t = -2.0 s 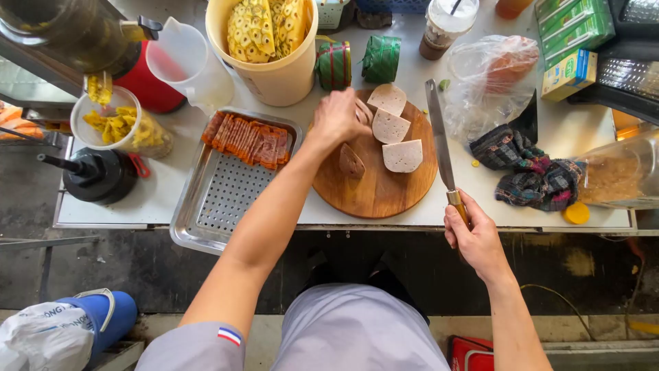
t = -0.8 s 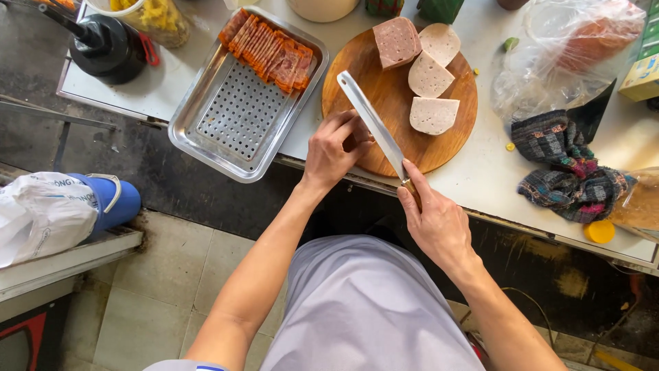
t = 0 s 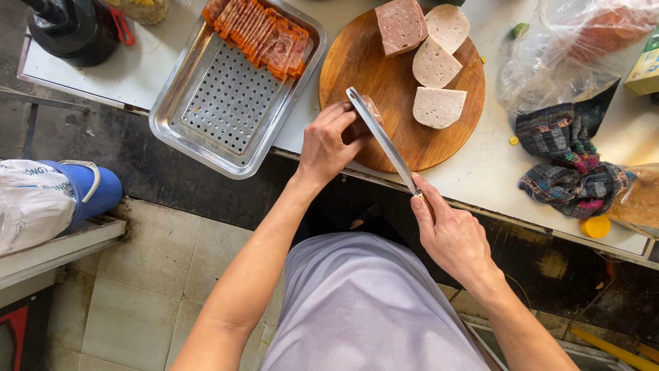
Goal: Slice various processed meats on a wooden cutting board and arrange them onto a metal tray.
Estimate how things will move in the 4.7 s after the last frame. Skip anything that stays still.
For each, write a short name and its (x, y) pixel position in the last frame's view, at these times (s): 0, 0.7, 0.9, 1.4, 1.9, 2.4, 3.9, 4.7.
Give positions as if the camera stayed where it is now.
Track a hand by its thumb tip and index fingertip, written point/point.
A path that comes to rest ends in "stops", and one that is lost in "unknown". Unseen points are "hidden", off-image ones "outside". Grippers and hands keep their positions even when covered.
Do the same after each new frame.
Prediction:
wooden-handled kitchen knife: (392, 155) (392, 160) (382, 133) (394, 160) (393, 159) (373, 125) (385, 130) (392, 153)
left hand: (365, 137)/(359, 112) (362, 138)/(359, 113) (364, 139)/(357, 112) (360, 137)/(358, 112) (359, 139)/(357, 112) (362, 139)/(355, 116) (357, 135)/(351, 112) (350, 139)/(350, 111)
right hand: (415, 201)/(416, 175) (422, 208)/(422, 184) (410, 180)/(410, 158) (424, 210)/(424, 186) (425, 207)/(423, 183) (404, 168)/(402, 147) (417, 169)/(412, 152) (428, 196)/(422, 174)

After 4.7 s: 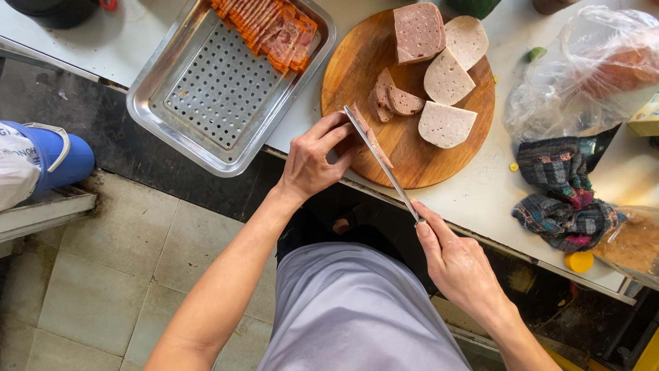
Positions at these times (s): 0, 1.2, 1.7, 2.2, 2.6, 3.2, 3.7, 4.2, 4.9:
wooden-handled kitchen knife: (390, 175) (383, 162) (374, 134) (369, 142) (376, 152) (370, 141) (381, 118) (400, 153) (435, 216)
small brown meat loaf piece: (354, 136) (349, 135) (340, 128) (341, 126) (338, 128) (347, 130) (345, 121) (382, 88) (355, 72)
pale pork roll half: (446, 124) (446, 124) (446, 124) (446, 124) (446, 124) (446, 124) (446, 124) (446, 124) (427, 105)
left hand: (349, 153)/(353, 124) (351, 147)/(348, 121) (348, 142)/(343, 116) (346, 143)/(340, 116) (347, 142)/(340, 115) (351, 144)/(341, 117) (357, 129)/(342, 93) (372, 100)/(389, 98) (402, 124)/(432, 87)
right hand: (420, 227)/(416, 201) (413, 205)/(409, 185) (409, 181)/(403, 166) (406, 186)/(399, 167) (405, 197)/(404, 179) (401, 188)/(397, 169) (407, 167)/(399, 151) (406, 189)/(414, 156) (452, 251)/(445, 226)

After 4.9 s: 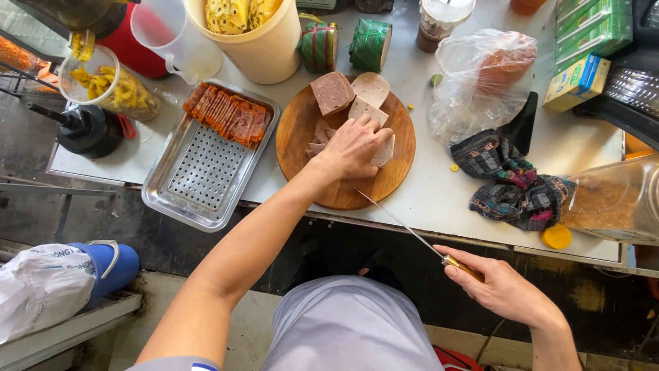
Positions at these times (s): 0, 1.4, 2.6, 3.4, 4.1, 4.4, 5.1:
wooden-handled kitchen knife: (422, 240) (375, 220) (374, 162) (344, 178) (330, 218) (333, 215) (341, 232)
small brown meat loaf piece: (322, 140) (346, 146) (204, 145) stops
pinkish-brown meat loaf block: (333, 93) (333, 93) (316, 99) (312, 194) (311, 198) (315, 196) (313, 203)
pale pork roll half: (382, 148) (386, 162) stops
left hand: (372, 169)/(386, 135) (360, 147)/(348, 128) (327, 121)/(306, 79) (329, 206)/(310, 170) (327, 212)/(317, 192) stops
right hand: (446, 270)/(437, 248) (384, 230)/(370, 232) (387, 198)/(373, 187) (364, 241)/(371, 205) (347, 265)/(355, 237) (352, 260)/(359, 234) (359, 280)/(366, 255)

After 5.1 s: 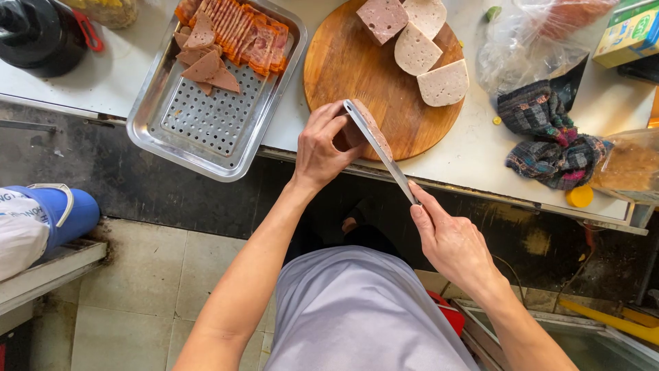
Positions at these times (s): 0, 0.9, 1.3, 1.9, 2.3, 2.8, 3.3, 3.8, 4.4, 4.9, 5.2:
wooden-handled kitchen knife: (388, 162) (379, 145) (386, 160) (383, 156) (375, 144) (382, 160) (360, 122) (382, 154) (374, 143) (358, 121) (372, 135)
pinkish-brown meat loaf block: (358, 130) (360, 124) (359, 128) (355, 124) (355, 122) (356, 128) (359, 119) (356, 124) (351, 123) (350, 116) (350, 122)
left hand: (366, 141)/(352, 115) (360, 147)/(351, 118) (360, 143)/(348, 115) (359, 146)/(346, 113) (359, 150)/(346, 117) (358, 147)/(344, 117) (359, 153)/(345, 122) (357, 142)/(342, 112) (354, 140)/(339, 110) (354, 142)/(340, 113) (352, 142)/(337, 109)
right hand: (416, 210)/(415, 184) (408, 190)/(405, 165) (414, 206)/(413, 180) (413, 203)/(410, 176) (405, 185)/(403, 161) (414, 206)/(413, 181) (395, 165)/(391, 144) (418, 198)/(415, 175) (413, 184)/(407, 162) (396, 158)/(390, 140) (410, 177)/(404, 156)

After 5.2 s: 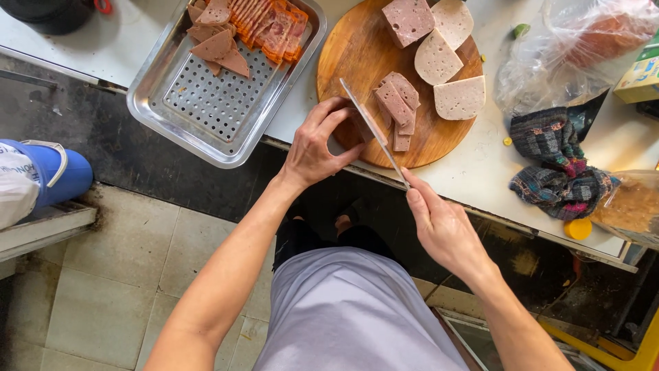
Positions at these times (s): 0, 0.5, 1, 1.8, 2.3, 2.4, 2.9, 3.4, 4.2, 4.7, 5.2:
wooden-handled kitchen knife: (382, 144) (384, 162) (388, 121) (379, 146) (378, 131) (372, 129) (373, 130) (377, 134) (375, 136) (366, 127) (369, 105)
pinkish-brown meat loaf block: (361, 126) (362, 130) (358, 121) (360, 123) (344, 110) (342, 113) (340, 122) (342, 125) (345, 119) (343, 116) (352, 81)
left hand: (359, 146)/(350, 110) (362, 145)/(353, 113) (363, 147)/(354, 115) (361, 145)/(350, 112) (358, 138)/(342, 105) (359, 136)/(343, 105) (359, 136)/(342, 104) (358, 135)/(343, 104) (362, 137)/(345, 108) (357, 140)/(344, 109) (340, 88)/(335, 57)
right hand: (413, 193)/(409, 171) (410, 211)/(410, 188) (408, 171)/(403, 153) (409, 190)/(403, 171) (408, 166)/(401, 154) (407, 170)/(399, 156) (407, 170)/(400, 155) (407, 174)/(404, 159) (404, 177)/(399, 162) (392, 170)/(389, 157) (380, 160)/(392, 133)

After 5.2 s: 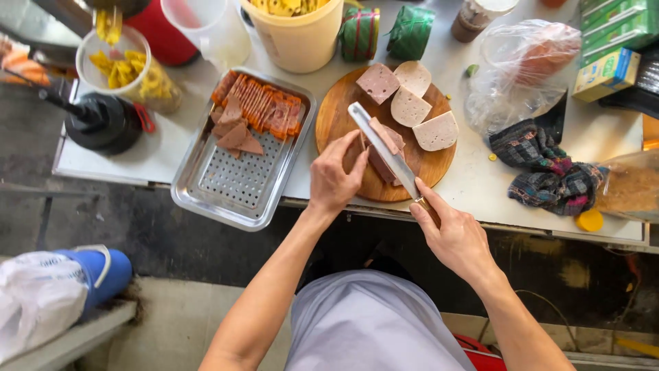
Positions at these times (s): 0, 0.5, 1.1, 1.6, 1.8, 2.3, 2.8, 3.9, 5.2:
wooden-handled kitchen knife: (393, 162) (394, 208) (386, 230) (300, 194) (348, 186) (451, 182) (408, 170) (383, 181) (380, 177)
pinkish-brown meat loaf block: (384, 149) (386, 151) (364, 164) (233, 154) (221, 155) (258, 151) stops
pinkish-brown meat loaf block: (378, 82) (378, 82) (378, 82) (378, 82) (378, 82) (368, 74) (378, 203) (366, 174) (367, 170)
left hand: (366, 153)/(358, 131) (363, 134)/(377, 124) (384, 152)/(378, 128) (258, 127)/(249, 113) (265, 127)/(250, 108) (360, 80)/(360, 53) (371, 191)/(362, 164) (370, 191)/(366, 167) (368, 191)/(365, 170)
right hand: (413, 205)/(418, 180) (413, 257)/(417, 229) (398, 242)/(382, 231) (309, 199)/(303, 207) (367, 200)/(355, 201) (462, 212)/(445, 196) (416, 233)/(428, 196) (408, 222)/(409, 200) (404, 215)/(402, 197)

